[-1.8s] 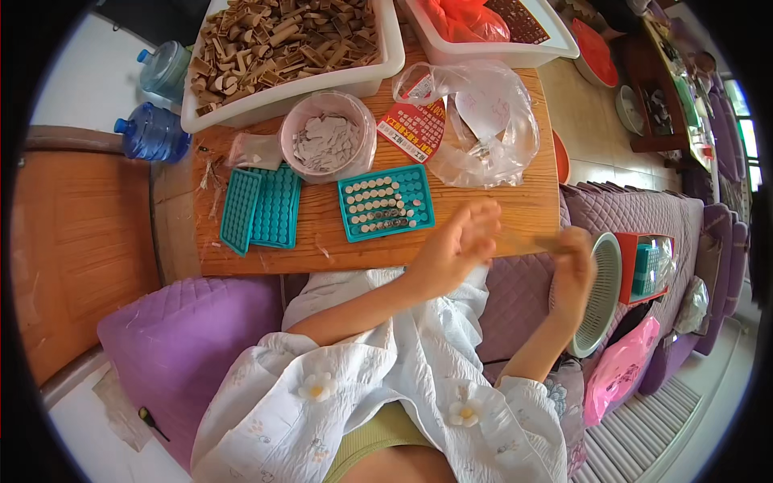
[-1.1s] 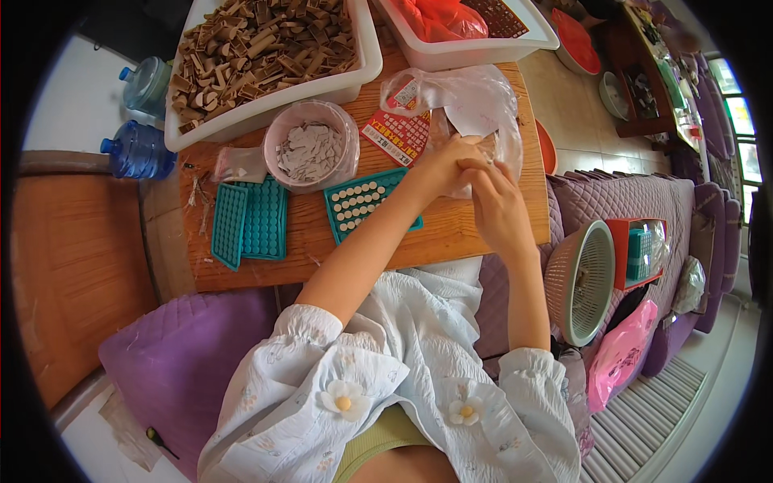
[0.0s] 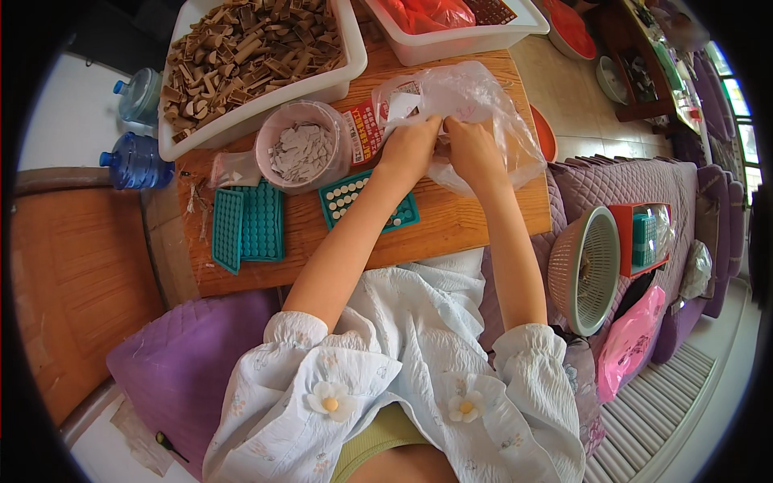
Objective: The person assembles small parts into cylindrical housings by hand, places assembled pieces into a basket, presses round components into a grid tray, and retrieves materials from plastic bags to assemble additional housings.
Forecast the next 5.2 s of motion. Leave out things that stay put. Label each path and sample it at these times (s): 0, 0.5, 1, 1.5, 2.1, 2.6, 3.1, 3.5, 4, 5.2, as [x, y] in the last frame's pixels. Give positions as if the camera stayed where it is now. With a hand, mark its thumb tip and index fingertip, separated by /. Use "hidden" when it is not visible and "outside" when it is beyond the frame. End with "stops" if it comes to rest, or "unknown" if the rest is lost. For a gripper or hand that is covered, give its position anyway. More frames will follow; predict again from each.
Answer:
small LED module with wires: hidden [438, 124] [389, 192] [389, 209] [410, 199] [426, 203] [431, 226] [433, 236] [425, 234] [397, 233]
brown housing half with battery slot: hidden hidden hidden hidden hidden hidden [404, 190] [398, 213] [409, 222] [392, 230]
left hand: [427, 142]/[434, 129] [441, 129]/[439, 117] [385, 198]/[372, 190] [387, 222]/[379, 200] [360, 149]/[357, 130] [262, 65]/[257, 64] [415, 214]/[410, 167] [414, 219]/[412, 205] [407, 229]/[415, 208] [388, 231]/[388, 200]
right hand: [448, 140]/[452, 134] [453, 125]/[447, 109] [407, 195]/[401, 178] [404, 213]/[399, 202] [416, 201]/[419, 186] [426, 214]/[437, 195] [428, 238]/[440, 232] [431, 247]/[442, 241] [430, 243]/[437, 238] [418, 251]/[427, 231]

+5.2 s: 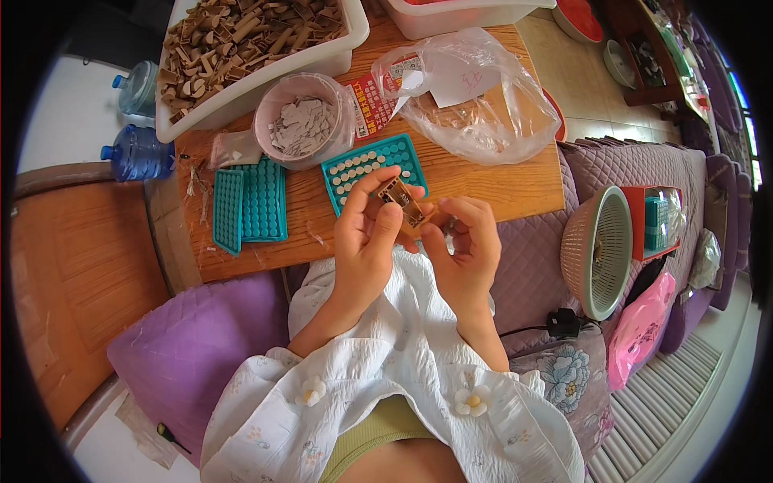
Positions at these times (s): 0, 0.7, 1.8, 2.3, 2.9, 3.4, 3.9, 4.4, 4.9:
small LED module with wires: [406, 205] [393, 199] [361, 209] [369, 213] [371, 214] [371, 214] [366, 212] [377, 205] [378, 210]
brown housing half with battery slot: [401, 203] [391, 198] [361, 210] [368, 214] [370, 216] [370, 215] [364, 214] [377, 208] [378, 212]
left hand: [397, 202]/[396, 170] [386, 203]/[386, 170] [356, 209]/[360, 181] [364, 206]/[375, 188] [367, 209]/[378, 191] [367, 207]/[380, 192] [358, 207]/[372, 191] [380, 211]/[391, 192] [378, 218]/[388, 192]
right hand: [428, 226]/[438, 203] [406, 215]/[414, 167] [398, 188]/[400, 173] [421, 186]/[420, 163] [401, 195]/[403, 175] [411, 198]/[409, 181] [410, 197]/[408, 186] [392, 211]/[392, 203] [387, 213]/[378, 182]

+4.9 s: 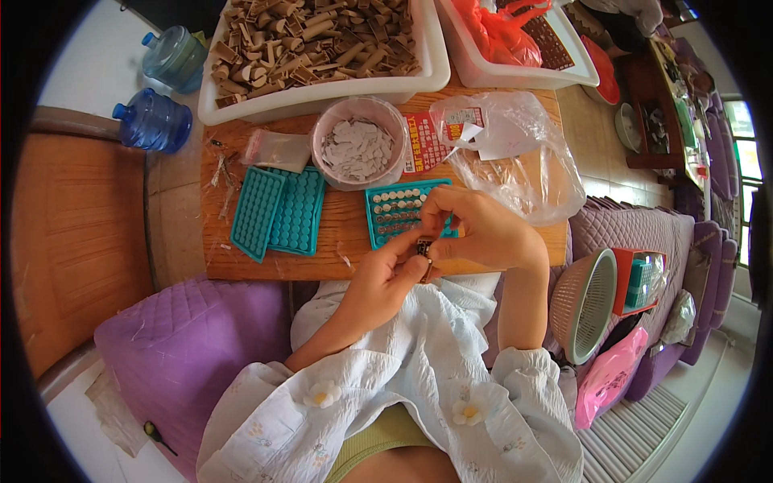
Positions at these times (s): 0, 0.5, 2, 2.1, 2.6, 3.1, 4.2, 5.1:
small LED module with wires: [424, 249] [358, 224] [375, 197] [387, 201] hidden hidden hidden hidden
brown housing half with battery slot: [424, 251] [357, 223] [375, 197] [387, 201] [428, 228] [420, 221] [312, 218] [399, 248]
brown housing cover half: hidden hidden [426, 185] [437, 197] [443, 230] [428, 220] [315, 214] [404, 248]
small white pull tab: hidden hidden hidden hidden hidden hidden [338, 136] [408, 226]
left hand: [424, 256]/[432, 232] [337, 218]/[357, 196] [358, 201]/[366, 168] [371, 210]/[377, 171] [439, 248]/[430, 203] [427, 234]/[433, 212] [296, 219]/[307, 194] [370, 228]/[407, 220]
right hand: [433, 254]/[431, 225] [347, 162]/[325, 142] [439, 192]/[432, 164] [451, 208]/[441, 180] [443, 244]/[444, 220] [399, 240]/[402, 235] [357, 134]/[356, 133] [429, 232]/[417, 223]

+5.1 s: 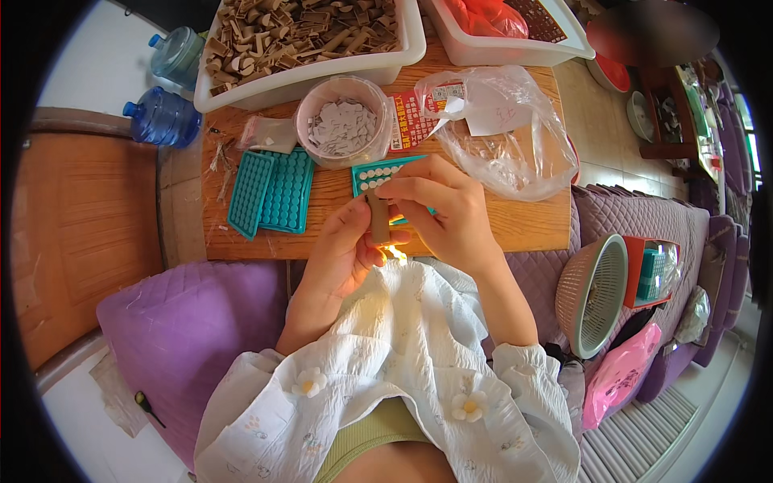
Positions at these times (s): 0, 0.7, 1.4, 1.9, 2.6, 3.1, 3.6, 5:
brown housing half with battery slot: [377, 220] [395, 228] [397, 234] [405, 232] [433, 237] [437, 244] [437, 249] hidden
brown housing cover half: [382, 220] [401, 228] [403, 235] [411, 232] [440, 237] [444, 245] [442, 248] hidden
small white pull tab: [379, 193] [412, 215] [416, 221] hidden hidden [451, 232] [438, 232] hidden
left hand: [346, 199]/[386, 193] [375, 209]/[409, 202] [375, 213]/[416, 207] [404, 218]/[423, 206] [437, 239]/[446, 219] [452, 256]/[442, 225] [445, 260]/[419, 255] [432, 256]/[439, 248]
right hand: [403, 200]/[387, 189] [423, 212]/[420, 207] [426, 220]/[425, 214] [426, 224]/[426, 217] [447, 229]/[451, 233] [436, 252]/[442, 221] [452, 254]/[458, 234] [596, 316]/[601, 309]

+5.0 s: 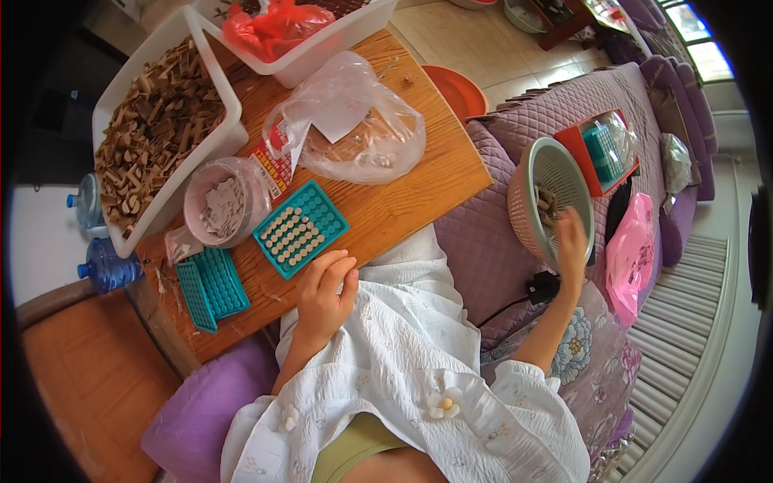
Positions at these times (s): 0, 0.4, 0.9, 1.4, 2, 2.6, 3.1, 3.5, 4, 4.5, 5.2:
green plastic colander basket: [553, 203] [541, 217] [539, 220] [539, 222] [540, 224] [525, 247] [524, 246] [525, 246] [525, 247] [526, 238] [525, 236]
left hand: [353, 271]/[353, 261] [368, 274]/[370, 266] [370, 276]/[372, 269] unknown
right hand: [565, 227]/[567, 217] [490, 269]/[499, 250] [491, 271]/[496, 253] [488, 272]/[496, 258] [485, 271]/[494, 260] [463, 278]/[468, 263] [463, 279]/[468, 262] [461, 280]/[469, 260] [462, 279]/[471, 259] [461, 274]/[471, 251] [457, 272]/[468, 253]

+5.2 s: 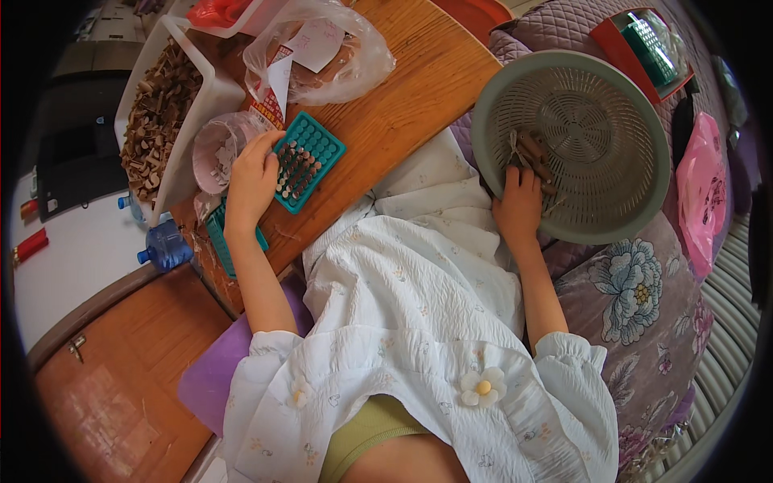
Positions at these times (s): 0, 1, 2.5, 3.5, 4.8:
green plastic colander basket: [571, 147] [561, 91] [547, 93] stops
left hand: [280, 158]/[281, 128] [289, 176]/[295, 148] [297, 177]/[296, 143] [286, 186]/[276, 155] [305, 185]/[313, 156]
right hand: [501, 197]/[509, 173] [533, 144]/[549, 106] [314, 180]/[315, 154] [339, 137]/[315, 135] [336, 138]/[317, 136]

